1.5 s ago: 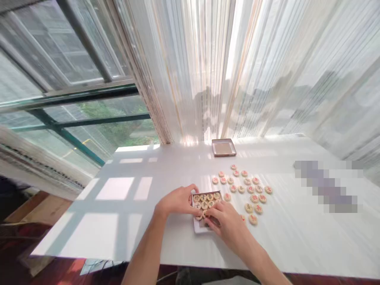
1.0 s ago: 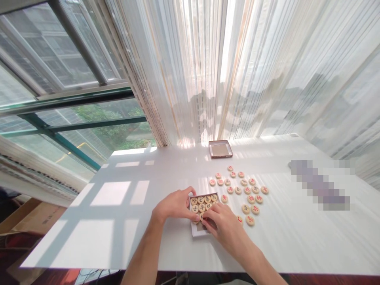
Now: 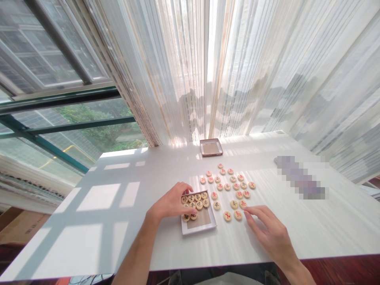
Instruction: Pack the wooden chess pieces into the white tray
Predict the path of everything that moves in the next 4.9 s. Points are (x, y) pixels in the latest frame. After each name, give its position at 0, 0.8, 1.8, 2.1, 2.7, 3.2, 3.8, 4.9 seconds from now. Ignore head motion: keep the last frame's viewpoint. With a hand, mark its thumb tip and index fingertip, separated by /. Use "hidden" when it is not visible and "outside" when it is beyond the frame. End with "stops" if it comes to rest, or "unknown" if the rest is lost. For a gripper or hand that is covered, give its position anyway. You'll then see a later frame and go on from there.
round wooden chess piece with black character: (244, 185) (244, 185) (244, 185) (244, 185) (243, 184) (245, 180) (213, 183) (207, 185)
left hand: (196, 213)/(192, 194) (199, 187)/(199, 189) (201, 192)/(199, 196) (200, 192)/(198, 196) (200, 192)/(198, 196) (200, 192)/(198, 196) (205, 185)/(205, 184) (208, 187)/(208, 182)
right hand: (248, 216)/(244, 211) (235, 164)/(235, 168) (239, 177)/(238, 178) (249, 182)/(247, 182) (245, 186)/(247, 185) (246, 183)/(245, 182) (218, 189)/(214, 184) (210, 190)/(209, 184)

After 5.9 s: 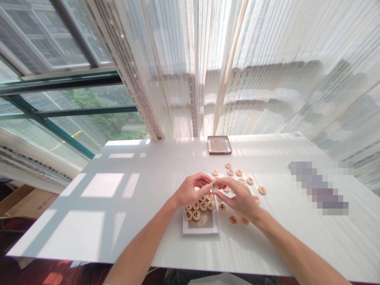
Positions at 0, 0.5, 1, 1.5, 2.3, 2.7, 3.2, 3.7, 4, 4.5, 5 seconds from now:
left hand: (212, 186)/(214, 183) (214, 188)/(214, 180) (216, 192)/(217, 183) (217, 193)/(217, 182) (216, 193)/(218, 185) (216, 192)/(217, 183) (215, 190)/(215, 181) (213, 185)/(211, 184) (211, 186)/(213, 183) stops
right hand: (216, 192)/(215, 183) (219, 189)/(215, 181) (218, 187)/(218, 186) (222, 184)/(218, 185) (218, 186)/(218, 187) (220, 186)/(217, 185) (218, 190)/(216, 183) stops

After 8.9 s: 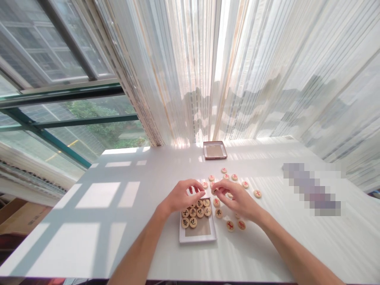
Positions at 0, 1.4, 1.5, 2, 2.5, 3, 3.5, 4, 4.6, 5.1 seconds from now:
round wooden chess piece with black character: (214, 191) (201, 223) stops
left hand: (204, 194)/(204, 194) (204, 222)/(200, 200) (203, 222)/(200, 200) (200, 188)/(198, 195) (205, 197)/(202, 197) (208, 203)/(203, 198) (208, 206)/(203, 200) (208, 206)/(203, 200) (207, 202)/(203, 198) (206, 197)/(203, 197)
right hand: (218, 193)/(212, 192) (238, 181)/(237, 185) (237, 174)/(236, 178) (237, 181)/(235, 181) (248, 180)/(244, 181) (252, 185)/(248, 185) (237, 177)/(234, 177) (222, 216)/(223, 214) stops

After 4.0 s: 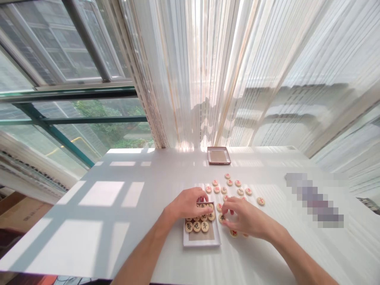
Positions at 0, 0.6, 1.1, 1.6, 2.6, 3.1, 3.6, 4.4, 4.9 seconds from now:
round wooden chess piece with black character: (224, 190) (224, 190) (224, 190) (224, 190) (224, 190) (224, 190) (224, 190) (223, 184) (214, 190)
left hand: (212, 210)/(207, 204) (211, 206)/(207, 202) (210, 200)/(206, 201) (209, 198)/(206, 201) (208, 197)/(204, 200) (208, 195)/(204, 199) (207, 195)/(204, 198) (210, 192)/(209, 195) (214, 190)/(212, 189)
right hand: (225, 221)/(227, 219) (226, 220)/(230, 221) (227, 220)/(229, 219) (224, 221)/(225, 219) (229, 209)/(227, 209) (227, 193)/(226, 192) (224, 187)/(226, 190) (223, 187)/(224, 187) (217, 196)/(216, 193)

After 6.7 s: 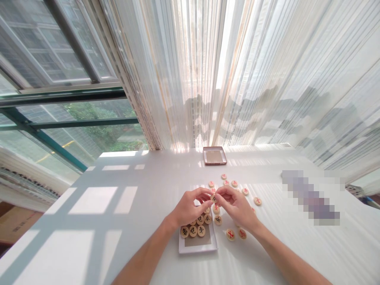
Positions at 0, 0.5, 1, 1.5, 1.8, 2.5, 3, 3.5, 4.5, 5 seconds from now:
right hand: (216, 195)/(216, 196) (214, 200)/(212, 194) (213, 200)/(211, 194) (214, 200)/(210, 192) (213, 202)/(209, 197) (215, 200)/(212, 194) stops

